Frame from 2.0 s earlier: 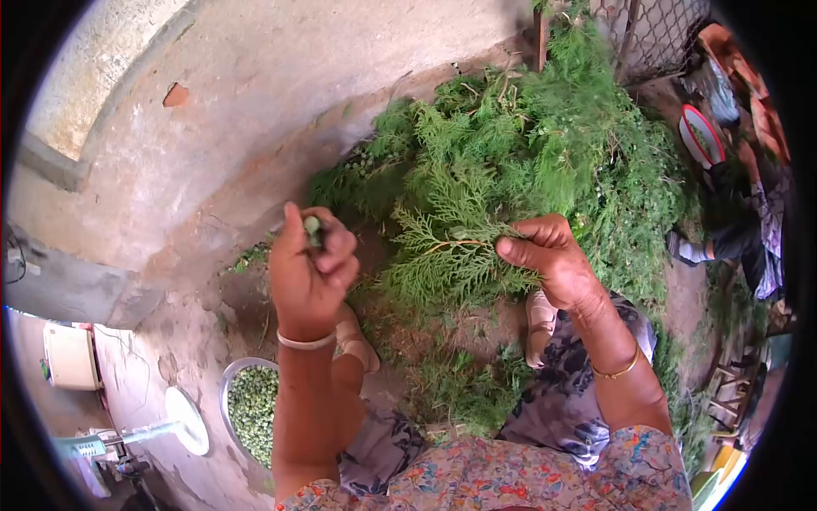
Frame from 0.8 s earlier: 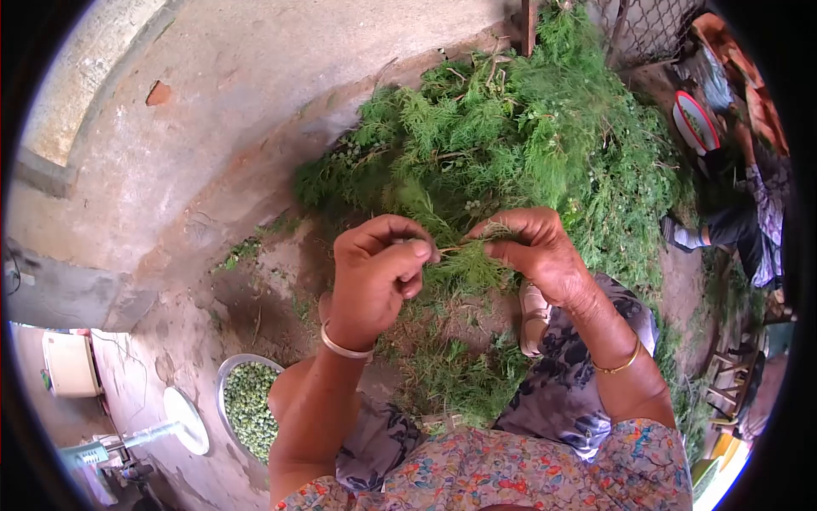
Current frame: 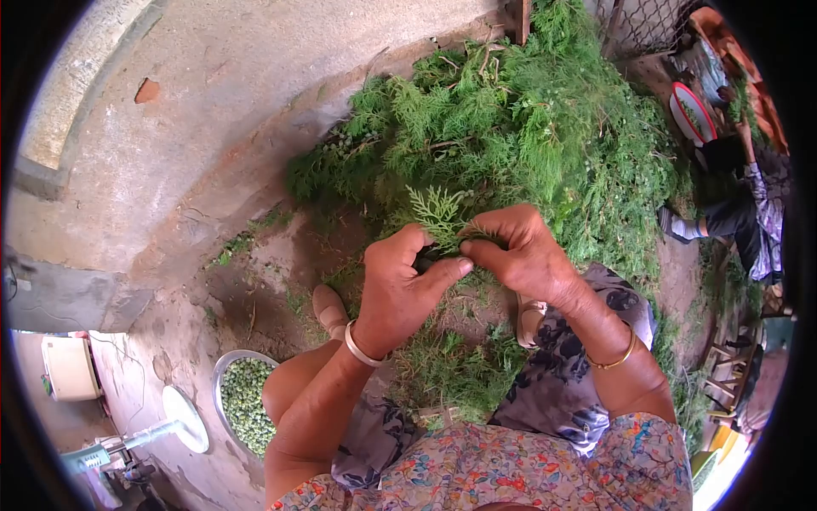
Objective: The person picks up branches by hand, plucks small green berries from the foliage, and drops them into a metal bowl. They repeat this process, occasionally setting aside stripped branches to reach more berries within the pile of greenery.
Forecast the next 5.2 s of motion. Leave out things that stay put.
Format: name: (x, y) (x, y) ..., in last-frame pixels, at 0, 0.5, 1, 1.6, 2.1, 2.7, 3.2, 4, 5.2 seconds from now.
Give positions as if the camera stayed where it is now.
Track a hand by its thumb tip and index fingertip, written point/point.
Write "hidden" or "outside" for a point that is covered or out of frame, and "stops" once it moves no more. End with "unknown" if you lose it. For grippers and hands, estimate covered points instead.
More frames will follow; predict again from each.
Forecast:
small green cypress sprig: (447, 227) (468, 250) (441, 248) (500, 211) hidden hidden hidden hidden hidden
handful of green berries: (428, 258) (432, 260) (261, 275) hidden hidden hidden hidden hidden hidden
long green cypress branch: hidden hidden hidden hidden hidden hidden (547, 135) (475, 168) (380, 199)
left hand: (457, 261)/(438, 256) (429, 241)/(439, 260) (254, 258)/(269, 252) (212, 394)/(207, 389) (300, 331)/(295, 315) (507, 221)/(503, 199) (550, 171)/(548, 148) (431, 193)/(451, 179) (363, 226)/(360, 219)
right hand: (469, 246)/(477, 257) (468, 256)/(469, 259) (493, 223)/(487, 212) (536, 214)/(532, 209) (699, 388)/(703, 377) (516, 286)/(511, 255) (538, 252)/(543, 224) (529, 227)/(528, 189) (422, 208)/(422, 206)

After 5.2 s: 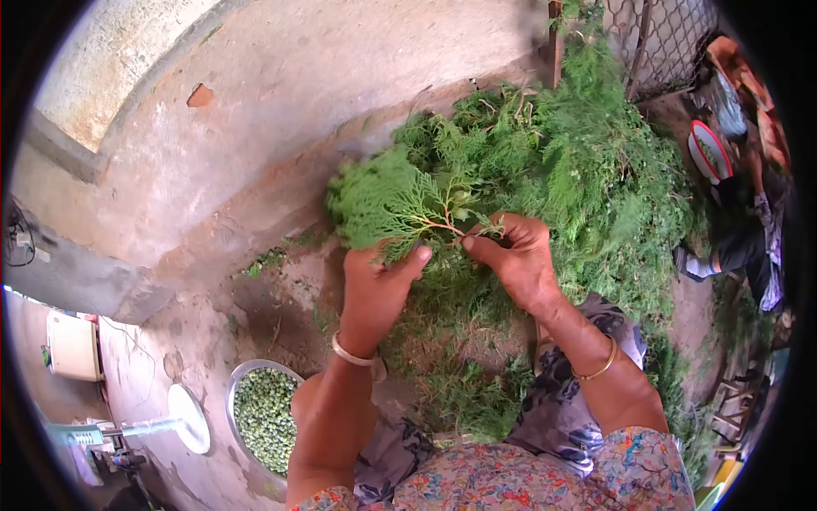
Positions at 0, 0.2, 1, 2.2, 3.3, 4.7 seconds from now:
long green cypress branch: (434, 230) (438, 233) (456, 227) (454, 243) (499, 208) (563, 271)
handful of green berries: hidden hidden hidden hidden (432, 284) (417, 266)
left hand: (418, 253)/(414, 246) (427, 255)/(424, 239) (362, 238)/(364, 233) (470, 266)/(466, 261) (404, 244)/(457, 262) (451, 265)/(445, 254)
right hand: (470, 241)/(470, 239) (471, 245)/(471, 245) (482, 242)/(480, 243) (473, 256)/(473, 260) (506, 218)/(509, 218) (500, 279)/(481, 259)

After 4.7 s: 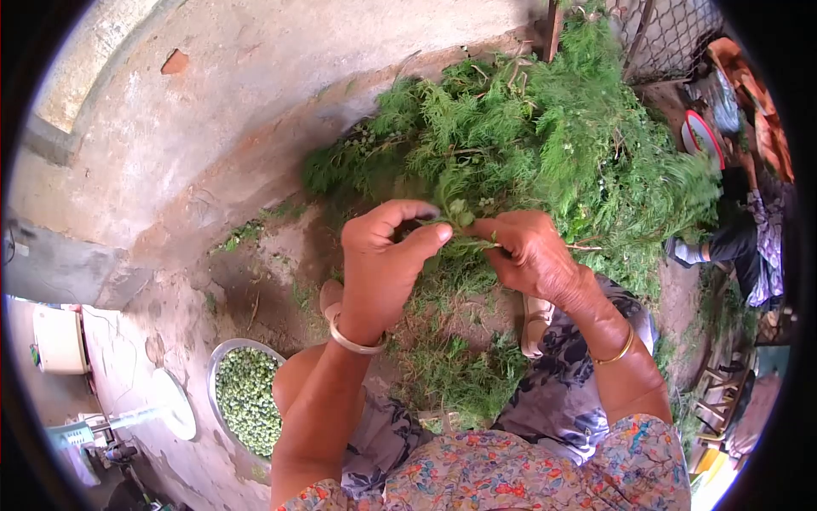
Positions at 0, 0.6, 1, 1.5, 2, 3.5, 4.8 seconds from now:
long green cypress branch: (568, 243) (574, 256) (478, 197) (525, 167) (500, 181) (467, 205) (455, 208)
handful of green berries: (406, 233) (420, 259) (315, 202) hidden hidden (436, 255) (401, 236)
left hand: (445, 231)/(438, 220) (442, 224)/(444, 220) (309, 179)/(332, 187) (456, 226)/(461, 225) (491, 242)/(486, 241) (437, 208)/(440, 229) (390, 185)/(411, 196)
right hand: (497, 250)/(476, 227) (497, 260)/(474, 236) (512, 213)/(502, 199) (540, 156)/(530, 151) (507, 175)/(491, 174) (461, 242)/(460, 221) (467, 251)/(464, 249)

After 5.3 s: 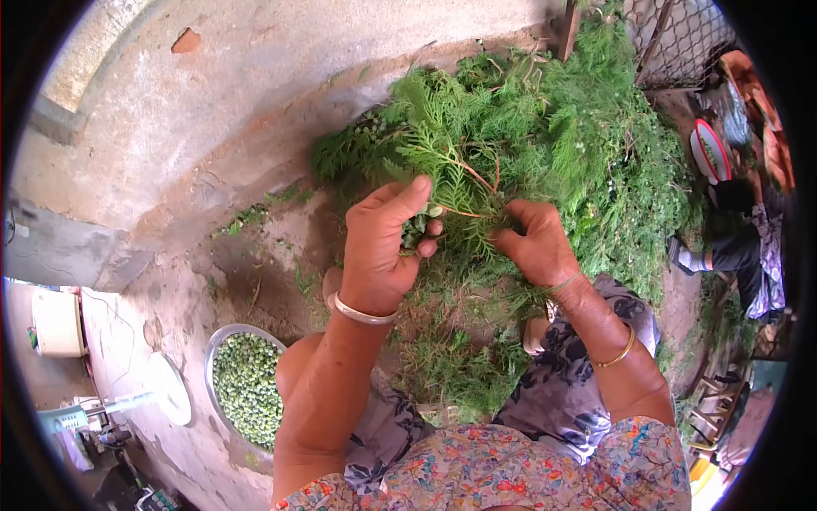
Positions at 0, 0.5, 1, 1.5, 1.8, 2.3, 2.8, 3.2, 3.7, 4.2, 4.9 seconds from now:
long green cypress branch: (475, 192) (480, 177) (525, 150) (498, 171) (483, 178) (483, 186) (459, 201) (440, 204) (482, 195) (456, 219) (508, 169)
handful of green berries: (415, 230) (387, 230) (357, 230) (436, 263) (434, 256) (395, 224) (400, 255) (358, 234) (357, 218) (364, 231) (374, 249)
left hand: (414, 175)/(424, 187) (447, 215)/(440, 213) (349, 200)/(372, 192) (453, 225)/(456, 222) (448, 218)/(451, 218) (397, 184)/(405, 183) (428, 227)/(432, 214) (377, 196)/(378, 190) (340, 185)/(365, 181) (474, 242)/(469, 235) (367, 208)/(386, 216)
right hand: (492, 233)/(491, 226) (512, 210)/(509, 210) (546, 179)/(556, 192) (489, 228)/(484, 208) (492, 231)/(488, 219) (491, 230)/(493, 218) (479, 247)/(484, 245) (480, 243)/(481, 244) (497, 230)/(499, 240) (482, 250)/(489, 248) (519, 207)/(516, 202)

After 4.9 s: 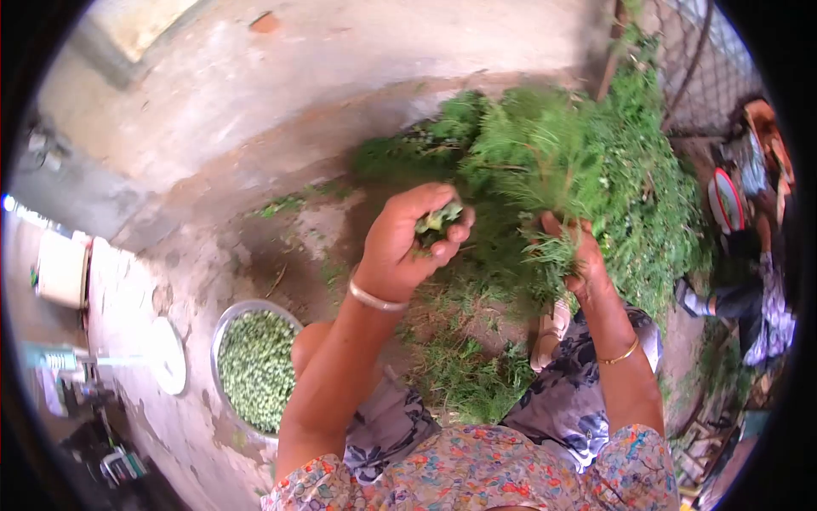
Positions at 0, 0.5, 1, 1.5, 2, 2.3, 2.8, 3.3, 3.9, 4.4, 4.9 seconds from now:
long green cypress branch: (543, 185) (502, 286) (512, 350) (559, 311) (475, 336) (360, 333) (453, 311) (687, 380) (680, 485) (662, 443) (671, 434)
handful of green berries: (437, 222) (221, 369) hidden hidden hidden hidden hidden hidden hidden hidden hidden
left hand: (437, 188)/(450, 198) (202, 351)/(211, 347) (213, 392)/(213, 386) (326, 414)/(320, 394) (438, 394)/(447, 384) (358, 374)/(379, 358) (415, 378)/(424, 362) (441, 339)/(455, 345) (569, 427)/(572, 421) (628, 465)/(641, 460) (603, 482)/(607, 480)
right hand: (549, 217)/(546, 214) (534, 277)/(532, 279) (561, 317)/(538, 315) (547, 323)/(546, 313) (572, 349)/(566, 319) (528, 403)/(504, 384) (466, 453)/(467, 423) (704, 412)/(696, 414) (693, 477)/(705, 454) (654, 449)/(662, 428) (669, 439)/(677, 423)

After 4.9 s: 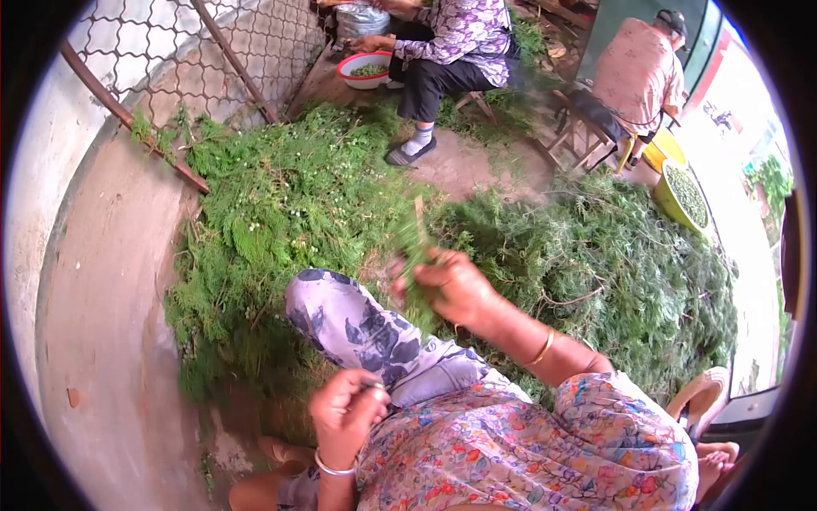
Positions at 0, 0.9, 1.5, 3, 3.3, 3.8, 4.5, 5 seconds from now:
large forked cypress branch: hidden hidden hidden (228, 299) (155, 336) (176, 352) (137, 329) (175, 339)
slender cypress sprig with berries: hidden hidden hidden hidden hidden hidden (173, 270) (159, 294)
left hand: (374, 388)/(376, 382) outside/(209, 509) outside (216, 351)/(218, 356) (185, 392)/(187, 390) (197, 380)/(208, 390) (190, 383)/(197, 406) (214, 376)/(212, 382)
right hand: (422, 266)/(410, 252) (459, 254)/(457, 258) (275, 274)/(273, 269) (213, 339)/(210, 329) (188, 268)/(190, 273) (182, 321)/(200, 320) (182, 293)/(199, 291) (183, 316)/(183, 320)

